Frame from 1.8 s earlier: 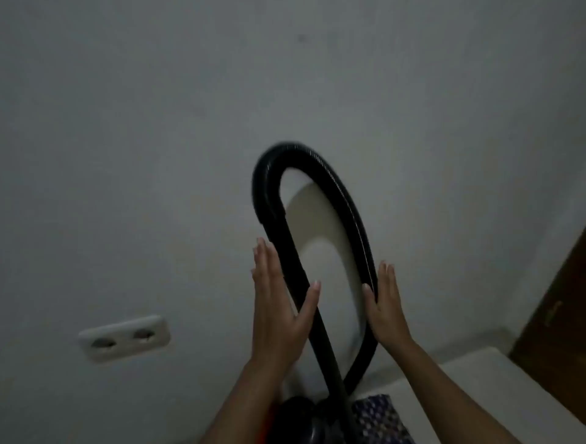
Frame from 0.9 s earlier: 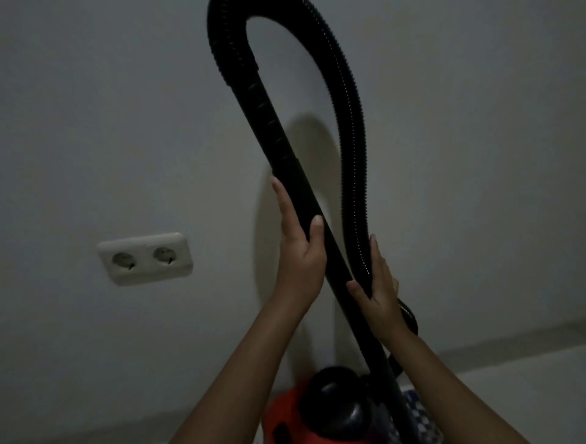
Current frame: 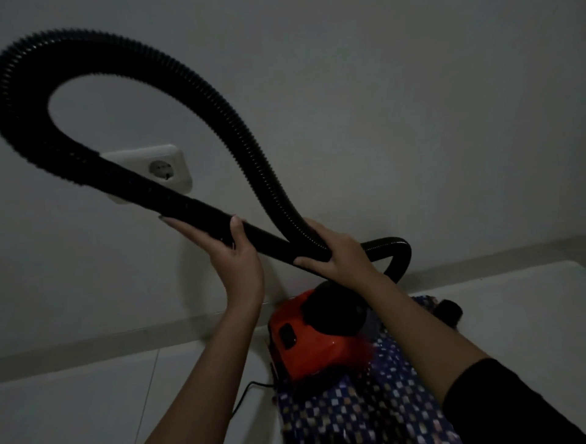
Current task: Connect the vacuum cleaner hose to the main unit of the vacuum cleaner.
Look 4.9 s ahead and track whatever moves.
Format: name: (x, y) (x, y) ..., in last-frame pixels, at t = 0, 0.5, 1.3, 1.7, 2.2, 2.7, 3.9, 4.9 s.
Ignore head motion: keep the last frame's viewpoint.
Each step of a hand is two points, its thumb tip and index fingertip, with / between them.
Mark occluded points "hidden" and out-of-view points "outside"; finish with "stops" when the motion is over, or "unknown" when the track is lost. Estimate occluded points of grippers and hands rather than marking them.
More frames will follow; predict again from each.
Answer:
black vacuum wand with hose and floor nozzle: (288, 252) (272, 264) (286, 264) (318, 246) (320, 232) outside hidden outside
red and black vacuum cleaner body: (322, 334) (322, 334) (322, 334) (322, 334) (326, 335) (218, 325) outside outside
left hand: (234, 217)/(166, 215) (216, 233)/(152, 238) (245, 241)/(181, 229) (335, 296)/(322, 269) (336, 313)/(346, 283) (256, 267)/(274, 220) outside outside/(73, 440)
right hand: (293, 258)/(299, 211) (278, 280)/(286, 216) (284, 279)/(290, 229) (306, 258)/(309, 208) (304, 249)/(309, 198) outside outside outside

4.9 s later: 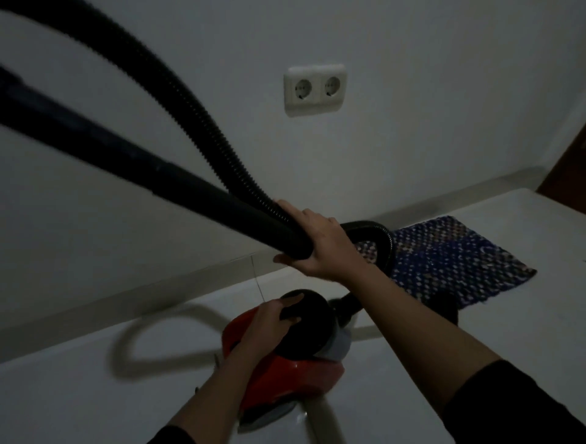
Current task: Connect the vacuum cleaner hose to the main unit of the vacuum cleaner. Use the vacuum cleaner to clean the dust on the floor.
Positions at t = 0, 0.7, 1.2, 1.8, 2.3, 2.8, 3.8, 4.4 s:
black vacuum wand with hose and floor nozzle: (288, 240) (266, 247) (266, 246) (262, 241) (257, 254) (261, 274) (424, 345) outside
left hand: (299, 317)/(304, 291) (243, 332)/(236, 322) (245, 340)/(228, 333) (246, 320)/(240, 322) (238, 259)/(229, 235) (238, 272)/(247, 248) (413, 365)/(417, 340) outside
right hand: (273, 255)/(277, 197) (255, 261)/(263, 208) (254, 260)/(263, 210) (252, 257)/(261, 207) (246, 274)/(253, 222) (254, 284)/(263, 234) (433, 332)/(466, 345) outside

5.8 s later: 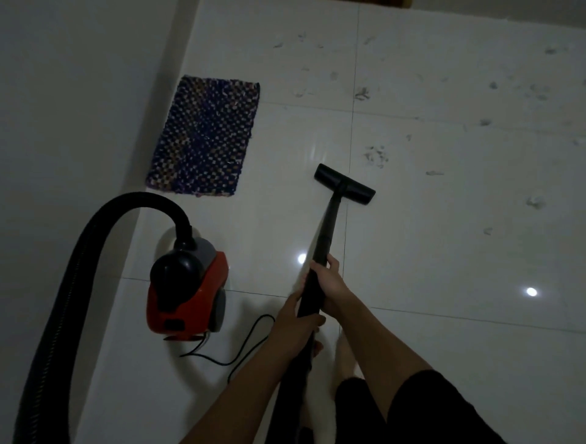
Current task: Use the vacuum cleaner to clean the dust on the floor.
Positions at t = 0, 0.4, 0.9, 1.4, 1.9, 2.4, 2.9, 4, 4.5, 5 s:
black vacuum wand with hose and floor nozzle: (320, 260) (303, 206) (294, 153) (269, 79) (243, 49) (236, 23) (241, 23) (269, 47) (278, 6) outside
left hand: (324, 318)/(311, 285) (319, 243)/(303, 223) (311, 178)/(295, 161) (280, 94)/(273, 86) (256, 61)/(245, 57) (250, 31)/(238, 26) (254, 34)/(244, 30) (276, 67)/(267, 60) (286, 20)/(280, 17) outside
right hand: (308, 265)/(322, 251) (294, 211)/(305, 199) (286, 158)/(294, 150) (264, 91)/(273, 88) (236, 60)/(246, 56) (228, 33)/(238, 30) (235, 30)/(243, 28) (263, 56)/(273, 54) (274, 16)/(281, 11) outside

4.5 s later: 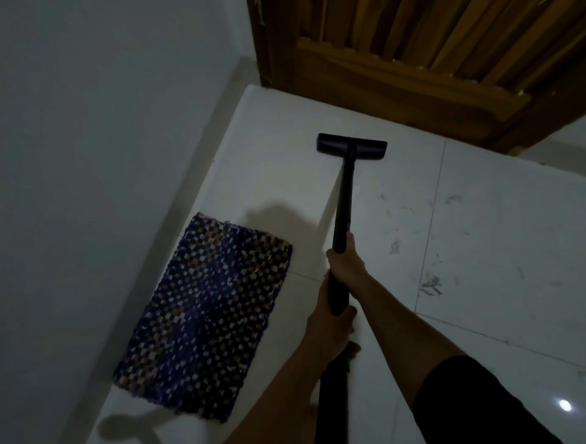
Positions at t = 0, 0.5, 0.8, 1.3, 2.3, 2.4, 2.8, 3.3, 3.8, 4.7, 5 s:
black vacuum wand with hose and floor nozzle: (340, 244) (360, 211) (384, 233) (410, 303) outside outside outside outside outside outside outside
left hand: (350, 307)/(339, 275) (374, 259)/(363, 233) (403, 288)/(399, 266) (445, 382)/(447, 370) outside outside outside outside outside outside outside
right hand: (329, 251)/(343, 229) (349, 215)/(362, 200) (371, 239)/(384, 223) (389, 297)/(406, 276) outside/(412, 441) outside outside outside outside outside outside

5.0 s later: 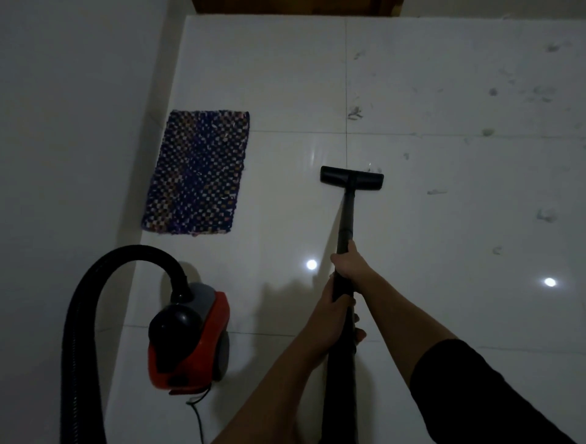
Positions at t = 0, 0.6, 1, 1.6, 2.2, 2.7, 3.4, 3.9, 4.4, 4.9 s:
black vacuum wand with hose and floor nozzle: (343, 249) (347, 180) (337, 117) (352, 60) (384, 27) (410, 24) (435, 35) (436, 64) (441, 87) (444, 126)
left hand: (354, 294)/(357, 275) (360, 206)/(357, 193) (347, 131)/(345, 119) (367, 66)/(357, 68) (393, 38)/(387, 36) (415, 36)/(408, 37) (441, 42)/(435, 41) (443, 75)/(438, 71) (453, 101)/(445, 98) (457, 143)/(452, 137)
right hand: (332, 258)/(348, 239) (335, 194)/(350, 177) (329, 134)/(343, 122) (344, 74)/(357, 65) (377, 39)/(389, 31) (402, 33)/(415, 27) (425, 46)/(440, 42) (423, 76)/(438, 71) (424, 103)/(437, 94) (429, 141)/(442, 130)

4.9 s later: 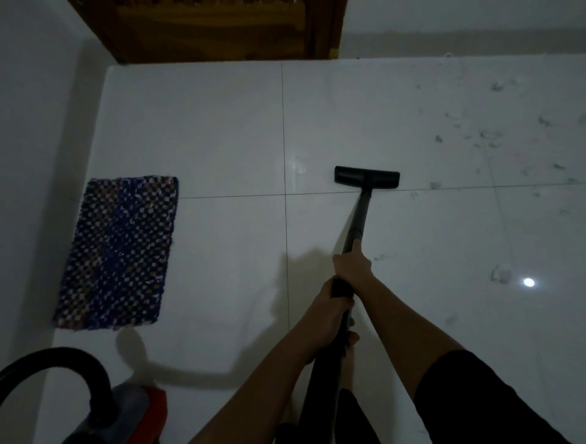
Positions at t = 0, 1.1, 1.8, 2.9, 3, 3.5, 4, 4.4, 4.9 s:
black vacuum wand with hose and floor nozzle: (350, 248) (240, 299) (216, 402) (331, 417) (331, 399) (367, 428) outside outside outside
left hand: (352, 296)/(352, 275) (246, 353)/(246, 327) outside outside outside outside outside outside outside
right hand: (339, 257)/(358, 235) (235, 302)/(254, 272) (213, 398)/(238, 358) (318, 412)/(343, 377) (319, 398)/(343, 363) (351, 420)/(375, 386) outside outside outside

